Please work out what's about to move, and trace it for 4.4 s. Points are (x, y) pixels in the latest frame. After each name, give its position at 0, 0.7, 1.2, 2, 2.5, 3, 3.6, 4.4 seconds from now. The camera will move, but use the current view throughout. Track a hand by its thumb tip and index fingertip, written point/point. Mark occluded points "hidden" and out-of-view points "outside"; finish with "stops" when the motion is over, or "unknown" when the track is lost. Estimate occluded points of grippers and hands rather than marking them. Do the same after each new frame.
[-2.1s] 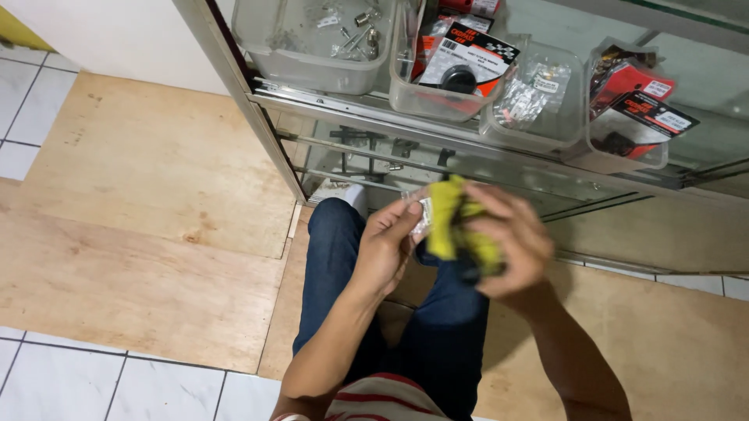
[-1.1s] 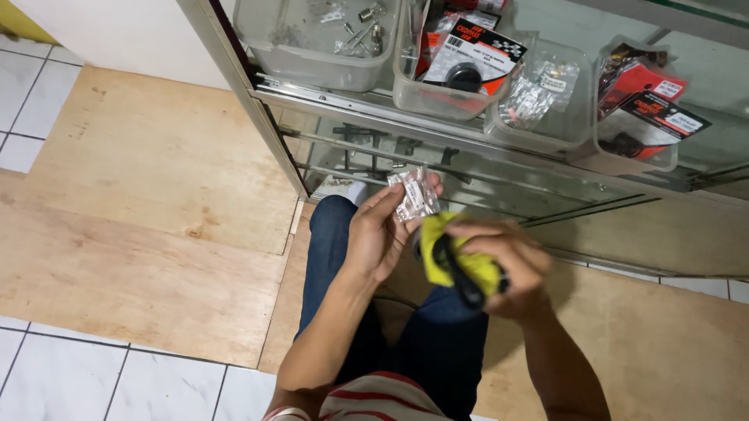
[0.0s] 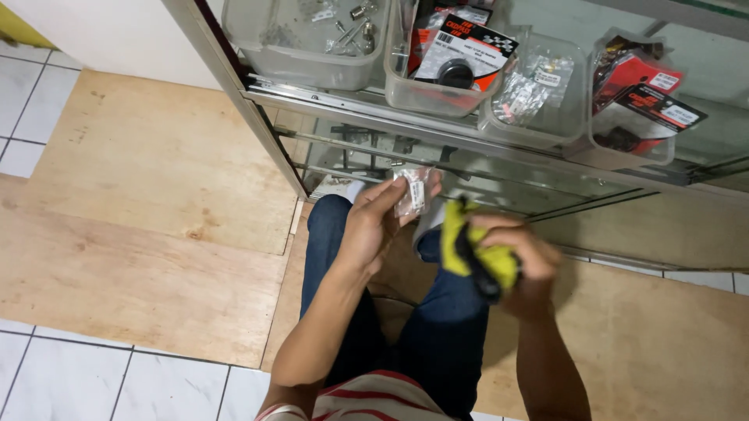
yellow and black cloth: (475, 251) (463, 241) (435, 232) (439, 221) (446, 230) (453, 232) (447, 217) (479, 186)
small clear parts packet with white label: (413, 192) (414, 196) (412, 202) (414, 191) hidden hidden hidden (430, 214)
left hand: (403, 181)/(430, 175) (401, 185)/(426, 183) (406, 192)/(431, 189) (410, 200)/(429, 196) (416, 206)/(439, 205) (415, 211)/(436, 208) (416, 196)/(437, 195) (410, 205)/(435, 196)
right hand: (471, 266)/(482, 241) (470, 248)/(470, 240) (442, 247)/(447, 235) (435, 238)/(427, 214) (436, 258)/(426, 246) (445, 267)/(444, 246) (435, 248)/(443, 229) (470, 206)/(468, 182)

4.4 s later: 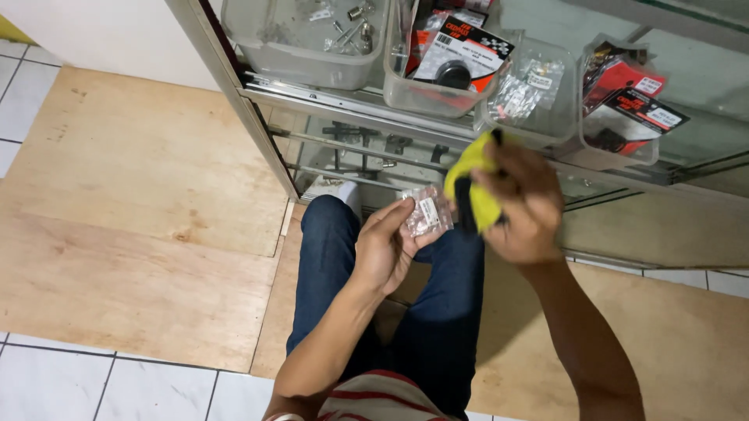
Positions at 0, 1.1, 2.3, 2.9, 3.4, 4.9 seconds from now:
yellow and black cloth: (475, 184) (496, 238) (454, 248) (472, 214) (461, 207) (380, 235)
left hand: (406, 203)/(430, 194) (417, 210)/(434, 196) (404, 200)/(428, 188) (422, 198)/(441, 189) (424, 195)/(445, 190) (549, 25)/(559, 18)
right hand: (466, 203)/(464, 180) (502, 232)/(486, 194) (445, 249)/(452, 220) (467, 229)/(463, 223) (457, 220)/(450, 211) (391, 240)/(385, 226)

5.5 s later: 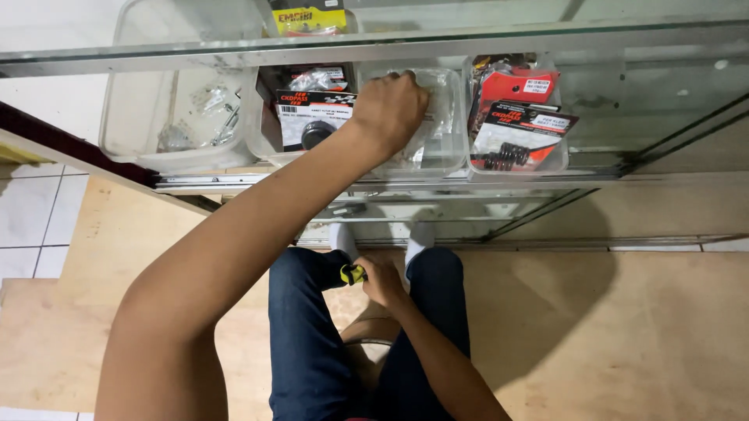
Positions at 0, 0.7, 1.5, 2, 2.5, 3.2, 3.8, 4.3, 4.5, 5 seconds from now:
yellow and black cloth: (352, 274) (355, 275) (354, 275) (355, 273) (367, 273) (366, 270) (403, 248) (343, 263) (328, 295) (336, 266)
clear packet of metal parts with blue spot: hidden hidden hidden hidden hidden hidden (294, 272) (321, 294) (313, 292) (327, 301)
left hand: (410, 111)/(409, 108) (408, 121)/(408, 118) (417, 83)/(418, 77) (384, 177)/(375, 166) (218, 73)/(204, 73) (227, 62)/(229, 62) (267, 269)/(285, 242) (297, 292)/(316, 263) (293, 293)/(311, 262) (301, 303)/(319, 269)
right hand: (367, 279)/(355, 264) (368, 278)/(357, 264) (367, 278)/(356, 264) (366, 277)/(356, 261) (375, 275)/(367, 260) (371, 272)/(361, 257) (399, 252)/(405, 238) (346, 274)/(343, 270) (331, 304)/(326, 284) (339, 283)/(321, 268)

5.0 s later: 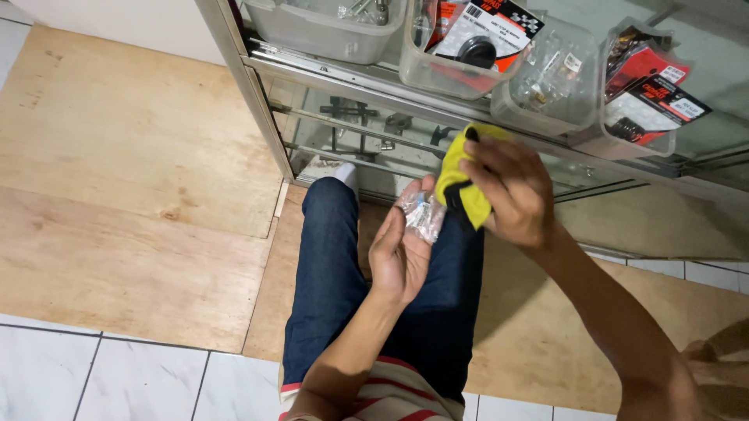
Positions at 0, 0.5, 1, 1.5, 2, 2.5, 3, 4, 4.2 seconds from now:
yellow and black cloth: (468, 175) (457, 195) (445, 219) (427, 232) (454, 169) (493, 123) (485, 166) (452, 212) (463, 191)
clear packet of metal parts with blue spot: (421, 214) (418, 215) (403, 213) (409, 204) (414, 196) (452, 170) (442, 189) (417, 179) (419, 183)
left hand: (396, 209)/(417, 182) (397, 208)/(426, 182) (387, 208)/(417, 184) (369, 210)/(416, 185) (398, 196)/(413, 165) (422, 165)/(447, 138) (417, 185)/(445, 155) (400, 182)/(425, 152) (404, 187)/(430, 158)
right hand: (459, 194)/(454, 172) (454, 205)/(441, 195) (436, 228)/(423, 218) (411, 248)/(399, 236) (446, 185)/(447, 153) (485, 139)/(491, 106) (482, 186)/(465, 175) (461, 225)/(444, 210) (456, 212)/(437, 200)

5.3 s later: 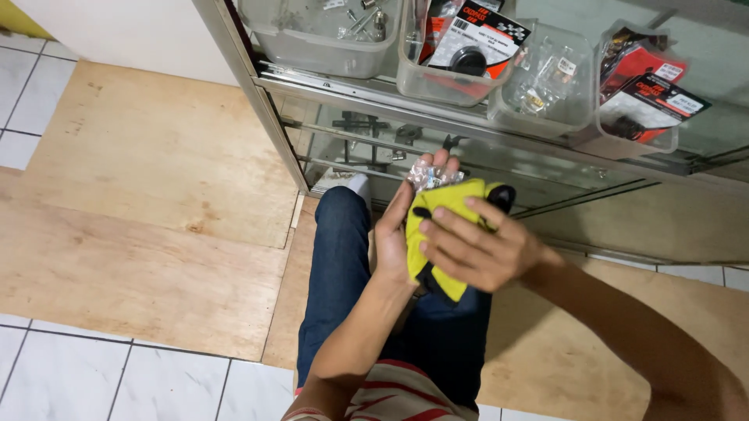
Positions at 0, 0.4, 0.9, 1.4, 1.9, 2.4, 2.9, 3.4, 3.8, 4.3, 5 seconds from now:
yellow and black cloth: (451, 234) (480, 161) (475, 157) (459, 200) (438, 228) (469, 152) (490, 139) (457, 186) (435, 239) (488, 159) (492, 163)
clear packet of metal parts with blue spot: (433, 179) (435, 193) (437, 196) (418, 192) (430, 169) (420, 191) (422, 207) (412, 195) (419, 185) (425, 199) (428, 203)
left hand: (406, 184)/(430, 154) (408, 183)/(431, 157) (408, 186)/(438, 161) (397, 185)/(430, 153) (380, 189)/(432, 159) (384, 191)/(415, 157) (389, 203)/(415, 167) (397, 197)/(424, 168) (391, 190)/(418, 161) (394, 192)/(423, 165) (396, 196)/(425, 170)
right hand: (453, 235)/(434, 228) (482, 183)/(474, 153) (484, 179)/(465, 157) (454, 225)/(440, 211) (437, 242)/(424, 228) (471, 174)/(461, 153) (478, 159)/(473, 146) (454, 203)/(436, 190) (432, 248)/(414, 242) (477, 171)/(484, 150) (484, 178)/(484, 156)

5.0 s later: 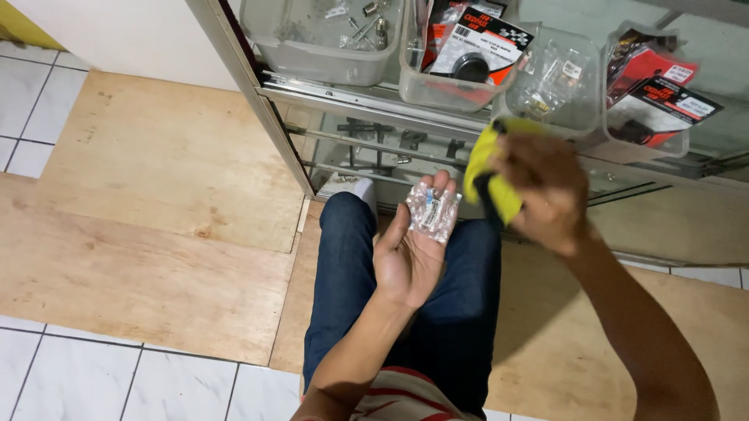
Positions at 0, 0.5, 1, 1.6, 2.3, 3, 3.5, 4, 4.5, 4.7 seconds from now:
yellow and black cloth: (496, 170) (490, 177) (438, 254) (437, 270) (445, 254) (459, 246) (509, 169) (465, 189) (443, 242) (479, 185)
clear packet of metal parts with blue spot: (433, 210) (431, 211) (428, 195) (440, 199) (433, 194) (421, 203) (426, 224) (424, 227) (408, 205) (429, 225)
left hand: (401, 204)/(429, 177) (400, 204)/(431, 178) (402, 204)/(434, 174) (409, 201)/(439, 172) (402, 206)/(434, 174) (402, 211)/(434, 180) (394, 219)/(424, 189) stops
right hand: (488, 185)/(487, 163) (490, 193)/(475, 181) (439, 261)/(422, 254) (434, 273)/(419, 265) (451, 258)/(429, 256) (455, 251)/(439, 244) (495, 189)/(481, 177) (456, 212)/(440, 199) (433, 254)/(422, 247) (478, 203)/(462, 188)

